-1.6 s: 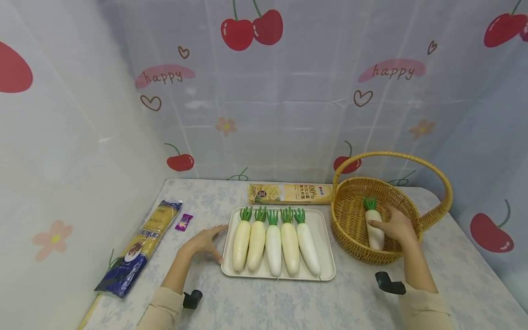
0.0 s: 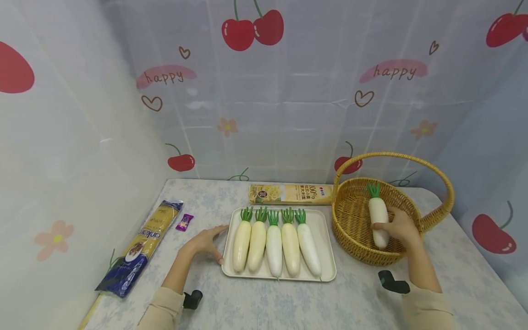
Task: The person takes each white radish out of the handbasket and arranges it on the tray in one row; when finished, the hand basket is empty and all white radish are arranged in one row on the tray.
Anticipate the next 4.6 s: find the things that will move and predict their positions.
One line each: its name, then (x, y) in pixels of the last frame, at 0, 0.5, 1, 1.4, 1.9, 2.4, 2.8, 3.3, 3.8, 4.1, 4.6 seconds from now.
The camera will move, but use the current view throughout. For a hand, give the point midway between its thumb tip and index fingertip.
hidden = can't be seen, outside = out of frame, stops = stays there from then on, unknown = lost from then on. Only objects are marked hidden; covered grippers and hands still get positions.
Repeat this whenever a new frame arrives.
white radish with green top: (379, 220) (374, 212) (354, 221) (333, 233) (320, 240) (322, 241) (323, 244) (320, 247) stops
right hand: (383, 217) (378, 209) (359, 218) (337, 228) (324, 237) (328, 237) (328, 240) (326, 244) stops

